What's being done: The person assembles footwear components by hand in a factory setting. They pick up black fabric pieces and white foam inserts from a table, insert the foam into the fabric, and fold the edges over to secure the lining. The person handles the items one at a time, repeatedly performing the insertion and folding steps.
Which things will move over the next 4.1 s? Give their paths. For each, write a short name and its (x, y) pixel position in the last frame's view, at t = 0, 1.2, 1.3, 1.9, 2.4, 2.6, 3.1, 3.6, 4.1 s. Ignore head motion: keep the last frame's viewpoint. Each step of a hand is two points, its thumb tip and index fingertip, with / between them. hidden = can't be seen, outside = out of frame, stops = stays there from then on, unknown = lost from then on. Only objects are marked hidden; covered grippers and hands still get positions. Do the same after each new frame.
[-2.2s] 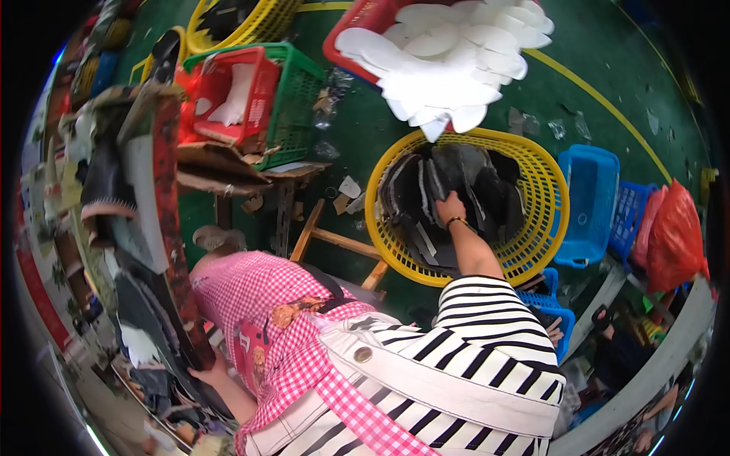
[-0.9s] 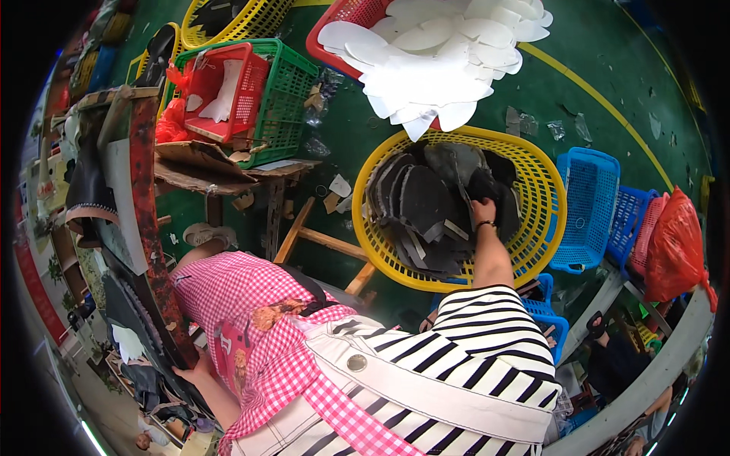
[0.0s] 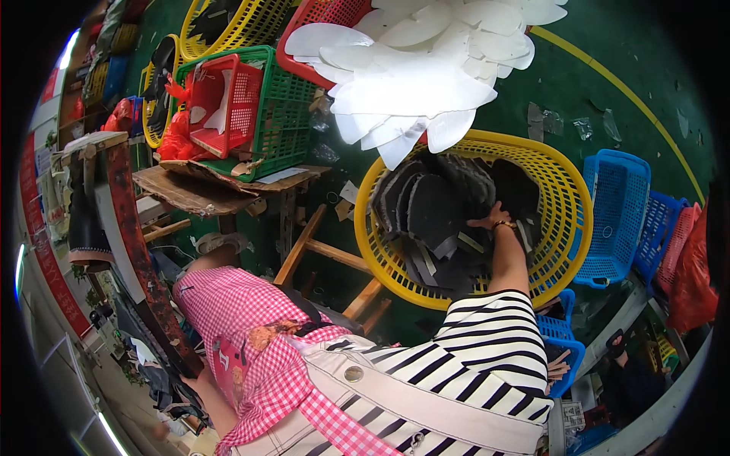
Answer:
stack of black fur-backed lining pieces: (473, 194) (397, 214) (374, 214) hidden (26, 220) (45, 298) (81, 307) (92, 270) (93, 319)
single black lining piece with grey fur: hidden hidden hidden hidden hidden hidden (81, 276) (92, 325) (176, 355)
small pile of black lining pieces with tape strip: (148, 336) (150, 341) (152, 338) (122, 358) (134, 319) stops
left hand: (178, 372)/(181, 359) (179, 369)/(171, 358) (175, 362)/(164, 351) (119, 352)/(119, 349) (90, 331)/(71, 345) (81, 338)/(61, 347) (100, 295)/(86, 297) (88, 342)/(90, 340) (174, 369)/(159, 359)
right hand: (474, 225)/(498, 200) (514, 230)/(524, 184) (503, 217)/(516, 167) unknown

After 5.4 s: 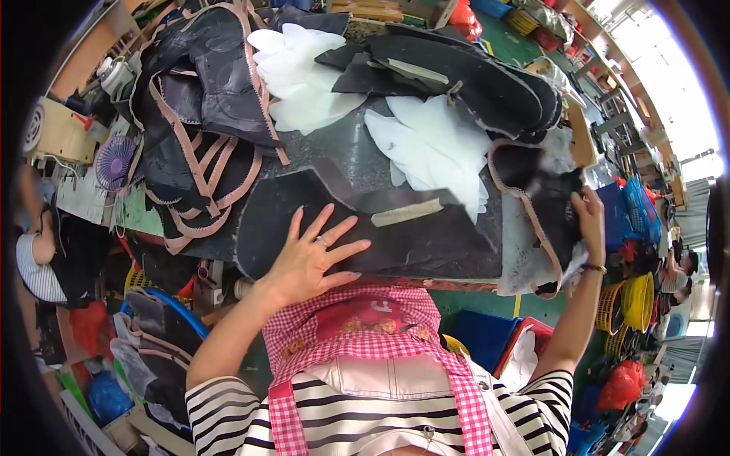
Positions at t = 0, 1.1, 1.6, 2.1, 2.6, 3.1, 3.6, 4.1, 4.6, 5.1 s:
single black lining piece with grey fur: (359, 228) (392, 193) (399, 207) (397, 205) (393, 216) (395, 208) (394, 209) (388, 208) (387, 275) (389, 288)
black leather shoe upper with pink trim: (545, 205) (388, 276) (383, 283) (384, 287) (386, 291) (391, 275) (388, 261) (381, 259) (401, 307) (402, 312)
left hand: (354, 279)/(367, 238) (349, 258)/(344, 239) (390, 255)/(377, 234) (407, 261)/(401, 217) (382, 261)/(394, 216) (380, 252)/(363, 240) (378, 229)/(354, 222) (379, 231)/(362, 221) (349, 303)/(352, 266) (346, 311)/(342, 294)
right hand: (574, 197)/(578, 198) (442, 252)/(425, 238) (434, 274)/(442, 261) (433, 276)/(432, 262) (433, 275)/(427, 265) (440, 245)/(440, 238) (429, 226)/(443, 233) (424, 225)/(418, 197) (450, 296)/(438, 278) (447, 283)/(441, 263)

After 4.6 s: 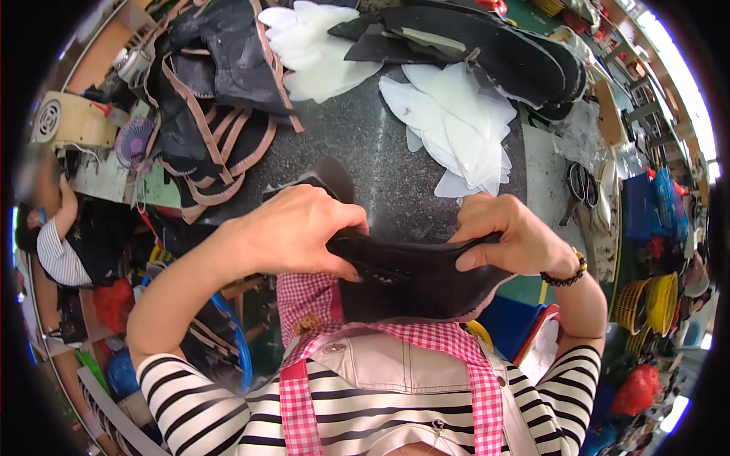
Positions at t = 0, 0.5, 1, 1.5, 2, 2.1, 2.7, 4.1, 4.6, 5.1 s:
single black lining piece with grey fur: (394, 242) (396, 256) (341, 215) (362, 238) (395, 190) (387, 192) (379, 218) (299, 232) (293, 231) (303, 222)
black leather shoe upper with pink trim: (411, 279) (415, 287) (407, 262) (374, 285) (423, 261) (418, 259) (396, 261) (370, 307) (370, 315) (378, 312)
left hand: (354, 271)/(359, 233) (348, 279)/(345, 261) (360, 245)/(335, 224) (327, 250)/(359, 177) (365, 261)/(363, 176) (358, 260)/(369, 217) (355, 237)/(359, 222) (317, 281)/(305, 221) (316, 288)/(299, 264) (314, 269)/(296, 261)
right hand: (462, 268)/(449, 247) (460, 254)/(454, 232) (405, 233)/(408, 212) (418, 284)/(427, 257) (431, 243)/(446, 215) (428, 236)/(445, 208) (427, 257)/(421, 230) (351, 289)/(383, 271) (345, 280)/(390, 267) (340, 271)/(393, 263)

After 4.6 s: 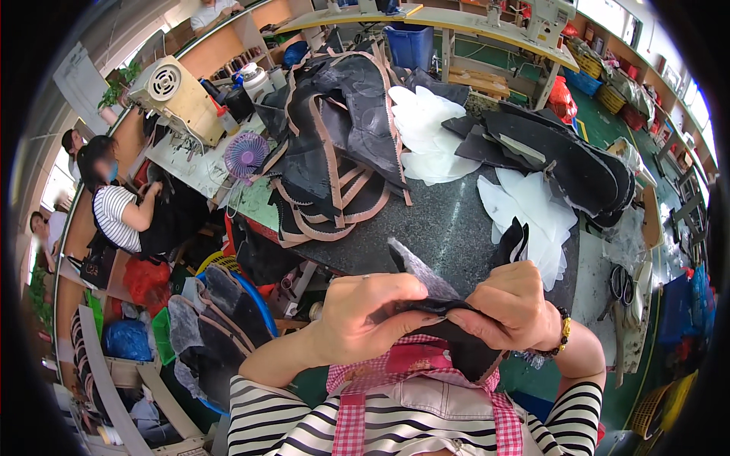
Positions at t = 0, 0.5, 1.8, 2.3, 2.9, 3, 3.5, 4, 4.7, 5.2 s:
single black lining piece with grey fur: (422, 274) (429, 270) hidden (456, 281) (457, 278) hidden hidden hidden (516, 255) (507, 277)
black leather shoe upper with pink trim: (462, 345) (466, 347) (467, 303) (466, 330) (466, 329) (473, 318) (470, 267) (473, 256) (444, 261) (474, 298)
left hand: (427, 319)/(426, 296) (425, 307)/(419, 295) (444, 295)/(463, 235) (437, 322)/(451, 271) (420, 290)/(416, 271) (448, 310)/(443, 271) (447, 259)/(445, 250) (453, 264)/(455, 247) (399, 170)/(394, 131) (449, 287)/(466, 272)
right hand: (448, 318)/(481, 315) (444, 312)/(483, 313) (463, 307)/(507, 282) (474, 311)/(474, 276) (482, 302)/(497, 289) (467, 285)/(483, 275) (574, 215)/(564, 199) (507, 232)/(483, 224) (490, 294)/(493, 262) (558, 318)/(589, 289)

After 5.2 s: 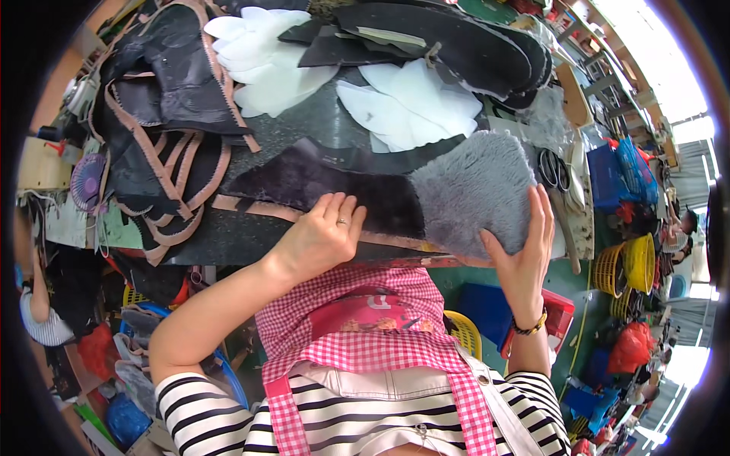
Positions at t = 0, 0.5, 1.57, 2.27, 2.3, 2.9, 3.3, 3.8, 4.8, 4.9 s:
single black lining piece with grey fur: (411, 199) (360, 235) (360, 244) (374, 261) (375, 259) (372, 253) (395, 290) (370, 197) (392, 137) (392, 141)
black leather shoe upper with pink trim: (376, 237) (339, 289) (359, 178) (363, 194) (364, 193) (362, 179) (371, 272) (375, 244) (380, 208) (378, 206)
left hand: (342, 231)/(356, 206) (292, 304)/(297, 274) (304, 229)/(296, 235) (319, 242)/(316, 225) (321, 244)/(318, 227) (332, 249)/(324, 237) (325, 306)/(343, 280) (387, 173)/(420, 128) (366, 211)/(400, 141) (367, 206)/(403, 139)
right hand: (491, 233)/(525, 194) (447, 247)/(473, 182) (395, 228)/(408, 225) (397, 230)/(400, 221) (396, 228)/(400, 217) (377, 204)/(384, 198) (429, 233)/(404, 239) (422, 178)/(418, 171) (446, 220)/(432, 187) (432, 229)/(430, 187)

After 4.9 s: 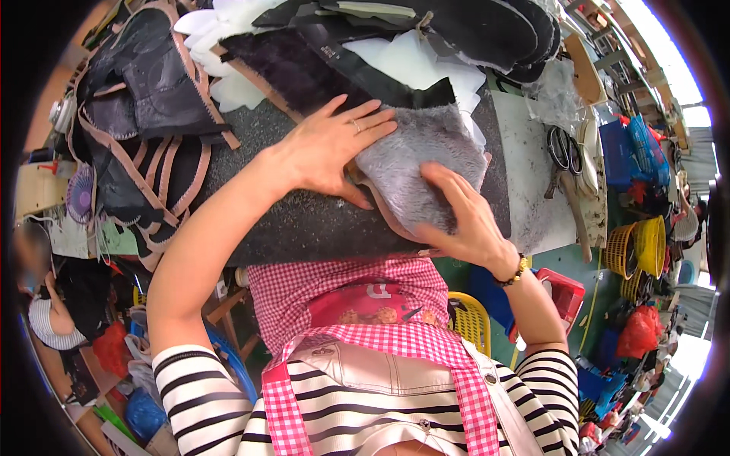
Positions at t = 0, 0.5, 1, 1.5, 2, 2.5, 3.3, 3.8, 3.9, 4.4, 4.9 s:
single black lining piece with grey fur: (382, 123) (368, 116) (376, 126) (373, 140) (371, 142) (378, 139) (331, 335) (349, 292) (325, 291) hidden hidden
black leather shoe upper with pink trim: (371, 196) (393, 201) (413, 216) (354, 179) (356, 183) (363, 189) (356, 373) (392, 326) (379, 326) (401, 342) (375, 373)
left hand: (359, 196)/(395, 121) (349, 183)/(369, 175) (375, 225)/(386, 208) (400, 244)/(408, 221) (392, 250)/(400, 229) (339, 149)/(369, 131) (265, 363)/(280, 333) (274, 366)/(286, 344) (294, 362)/(285, 335) (338, 344)/(340, 308) (385, 354)/(362, 333)
right hand: (431, 218)/(426, 173) (436, 183)/(433, 165) (428, 198)/(430, 182) (440, 251)/(442, 198) (419, 254)/(417, 197) (408, 257)/(424, 190) (418, 366)/(398, 333) (424, 309)/(412, 273) (423, 310)/(415, 270) (385, 328)/(398, 275) (377, 342)/(416, 297)

